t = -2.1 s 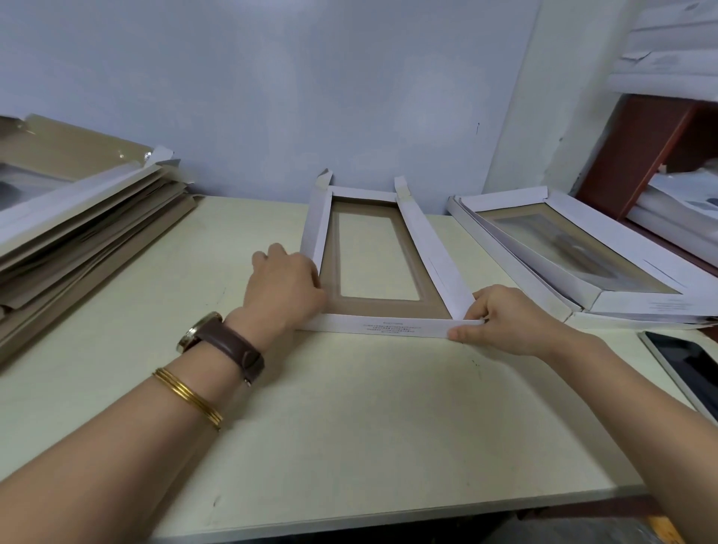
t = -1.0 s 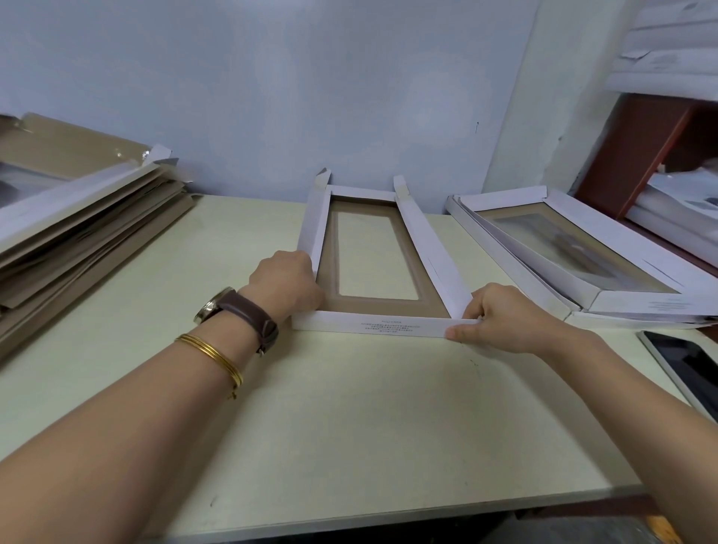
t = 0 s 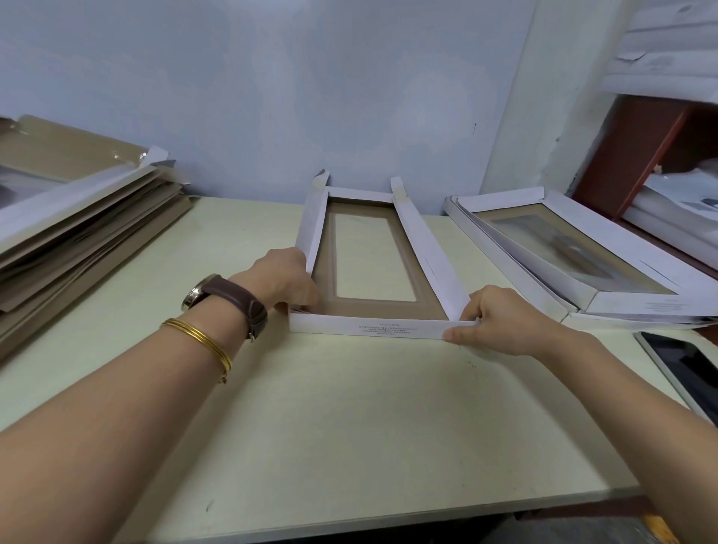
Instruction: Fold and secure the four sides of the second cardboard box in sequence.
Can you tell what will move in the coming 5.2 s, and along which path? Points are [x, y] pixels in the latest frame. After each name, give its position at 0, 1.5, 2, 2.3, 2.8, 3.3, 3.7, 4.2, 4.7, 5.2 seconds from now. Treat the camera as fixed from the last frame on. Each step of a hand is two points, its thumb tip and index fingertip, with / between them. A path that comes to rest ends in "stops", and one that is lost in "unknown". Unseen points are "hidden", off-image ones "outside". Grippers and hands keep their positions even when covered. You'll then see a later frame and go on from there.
white cardboard box lid with window: [371, 261] [369, 261] [368, 261] [367, 261] [367, 261] [363, 260] [331, 257] [317, 263] [327, 265] [336, 258]
left hand: [302, 301]/[299, 292] [300, 315]/[301, 309] [287, 318]/[293, 318] [288, 318]/[296, 318] [290, 312]/[294, 313] [341, 300]/[307, 308] [379, 331]/[384, 337] [358, 298]/[314, 319] [268, 312]/[239, 320] [274, 270]/[280, 264]
right hand: [444, 335]/[483, 341] [445, 335]/[481, 342] [445, 336]/[478, 346] [443, 334]/[475, 343] [443, 336]/[480, 344] [433, 332]/[449, 341] [394, 332]/[398, 339] [406, 303]/[378, 301] [412, 274]/[418, 286] [369, 290]/[393, 296]

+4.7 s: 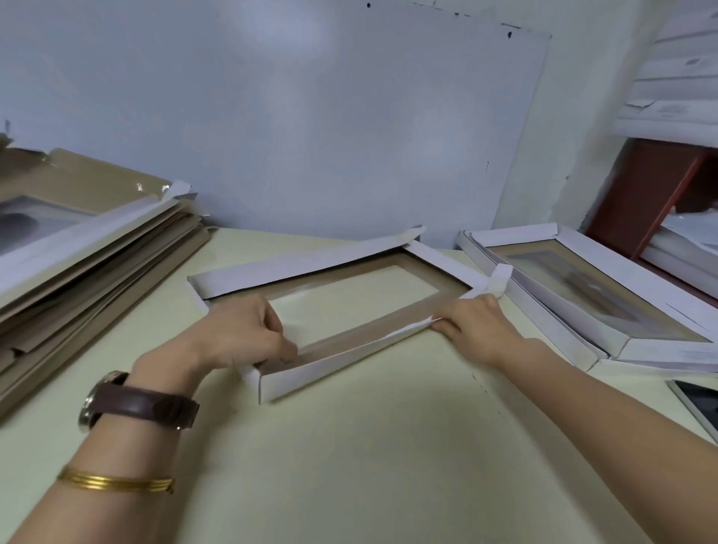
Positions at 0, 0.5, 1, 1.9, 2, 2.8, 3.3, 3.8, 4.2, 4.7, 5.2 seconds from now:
white cardboard box lid with window: [350, 305] [359, 298] [372, 305] [376, 314] [376, 313] [380, 306] [387, 305] [389, 306] stops
left hand: [292, 356]/[262, 364] [297, 310]/[303, 303] [306, 334]/[330, 312] [330, 335]/[311, 309] [330, 324]/[312, 307] [306, 355]/[310, 325] [305, 356]/[286, 363] [310, 362]/[289, 369] [309, 352]/[306, 366] [321, 354]/[298, 368] [334, 368]/[312, 369]
right hand: [434, 313]/[439, 325] [391, 331]/[417, 338] [339, 333]/[351, 324] [524, 330]/[530, 334] [515, 330]/[529, 331] [493, 356]/[499, 350] [489, 353]/[485, 355] [475, 385]/[464, 369] [479, 392]/[450, 390] [469, 415]/[478, 401] [480, 410]/[420, 396]

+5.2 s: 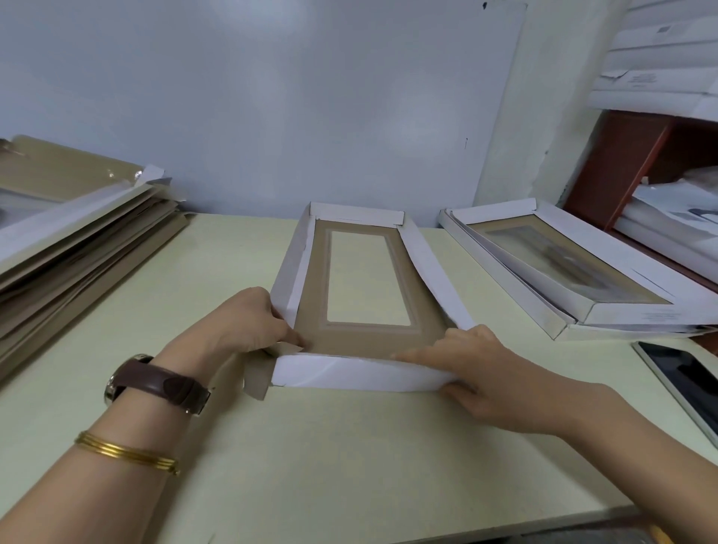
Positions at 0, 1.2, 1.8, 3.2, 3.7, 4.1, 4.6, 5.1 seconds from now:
left hand: [311, 343]/[289, 344] [299, 386]/[292, 344] [314, 368]/[291, 356] [274, 364]/[287, 357] [271, 365]/[282, 362] [298, 331]/[279, 352] [320, 344]/[303, 363] [325, 371]/[308, 362]
right hand: [451, 374]/[393, 364] [469, 347]/[474, 392] [511, 394]/[473, 375] [492, 403]/[447, 404] [445, 411]/[456, 407] [449, 413]/[454, 403] [519, 397]/[458, 369] [499, 380]/[485, 381]

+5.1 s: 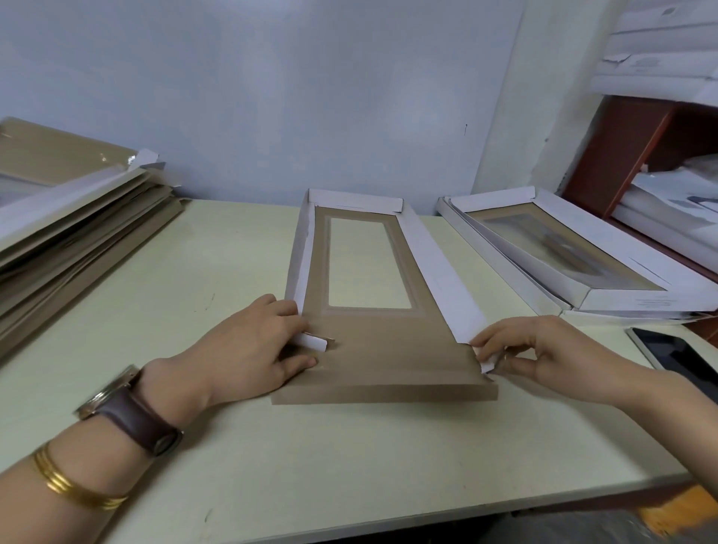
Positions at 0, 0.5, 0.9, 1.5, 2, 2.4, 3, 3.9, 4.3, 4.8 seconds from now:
left hand: [322, 355]/[304, 346] [320, 355]/[301, 346] [319, 355]/[297, 349] [306, 327]/[306, 338] [295, 327]/[300, 338] [309, 415]/[316, 335] [296, 343]/[307, 334] [297, 316]/[312, 315] [301, 329]/[317, 317] [301, 325]/[307, 330]
right hand: [493, 364]/[480, 365] [491, 343]/[484, 352] [497, 333]/[493, 338] [459, 336]/[462, 333] [462, 341]/[457, 348] [460, 411]/[443, 343] [460, 359]/[460, 344] [461, 335]/[449, 319] [462, 335]/[446, 332] [457, 335]/[440, 335]

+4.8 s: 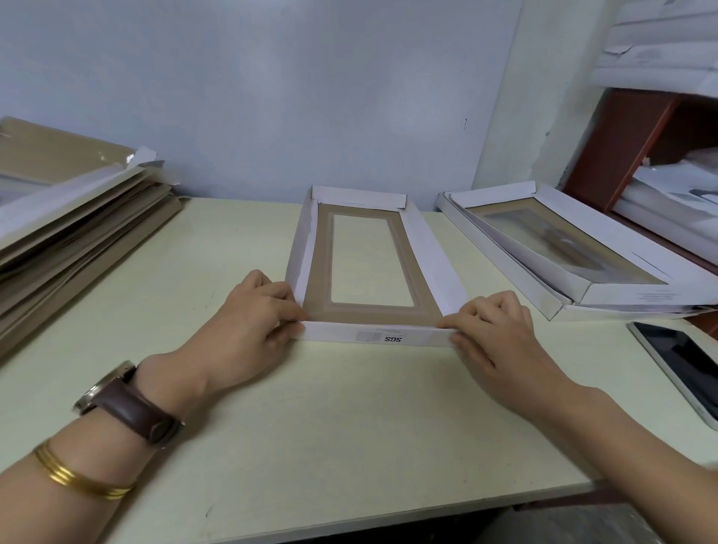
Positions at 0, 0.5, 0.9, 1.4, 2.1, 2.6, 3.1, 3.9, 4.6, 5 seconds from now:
white cardboard box lid with window: [369, 265] [363, 264] [350, 263] [354, 264] stops
left hand: [301, 321]/[307, 326] [360, 318]/[367, 324] [373, 318]/[367, 329] [342, 321]/[333, 333] [307, 324]/[288, 335] [309, 321]/[292, 336] [300, 320]/[298, 328] [295, 332]/[284, 331] [302, 328]/[288, 331] [302, 329]/[290, 331]
right hand: [457, 330]/[440, 330] [454, 335]/[435, 337] [367, 322]/[370, 325] [384, 319]/[399, 338] [425, 332]/[426, 339] [358, 327]/[361, 338] [423, 333]/[432, 346] [444, 331]/[451, 342] [450, 313]/[456, 318] [438, 315]/[446, 303]

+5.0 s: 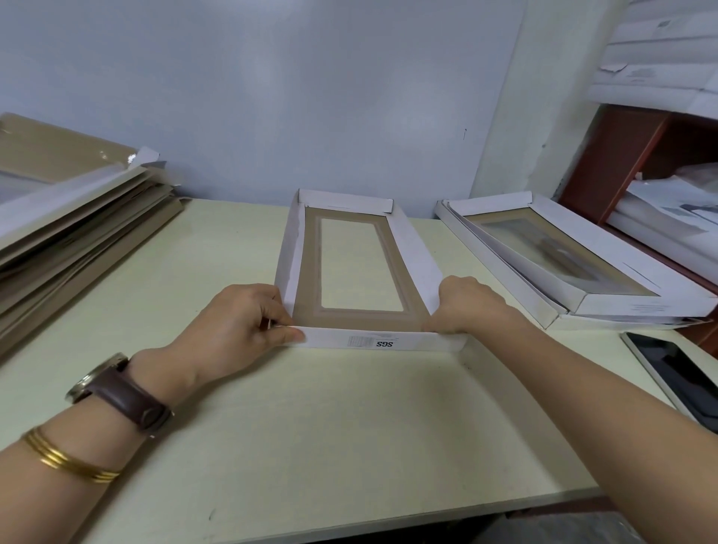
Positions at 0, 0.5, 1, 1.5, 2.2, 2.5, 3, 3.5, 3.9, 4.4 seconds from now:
left hand: [304, 333]/[292, 335] [304, 334]/[291, 335] [305, 334]/[291, 336] [304, 333]/[293, 336] [306, 333]/[292, 336] [304, 333]/[290, 337] [288, 296]/[294, 309] [284, 313]/[283, 313] [289, 318]/[281, 318] [289, 310]/[283, 301]
right hand: [437, 322]/[445, 310] [447, 321]/[443, 315] [449, 322]/[451, 319] [460, 325]/[459, 337] [455, 328]/[448, 325] [440, 321]/[454, 334] [439, 326]/[474, 319] [415, 333]/[457, 320] [412, 345]/[446, 320] [412, 344]/[443, 321]

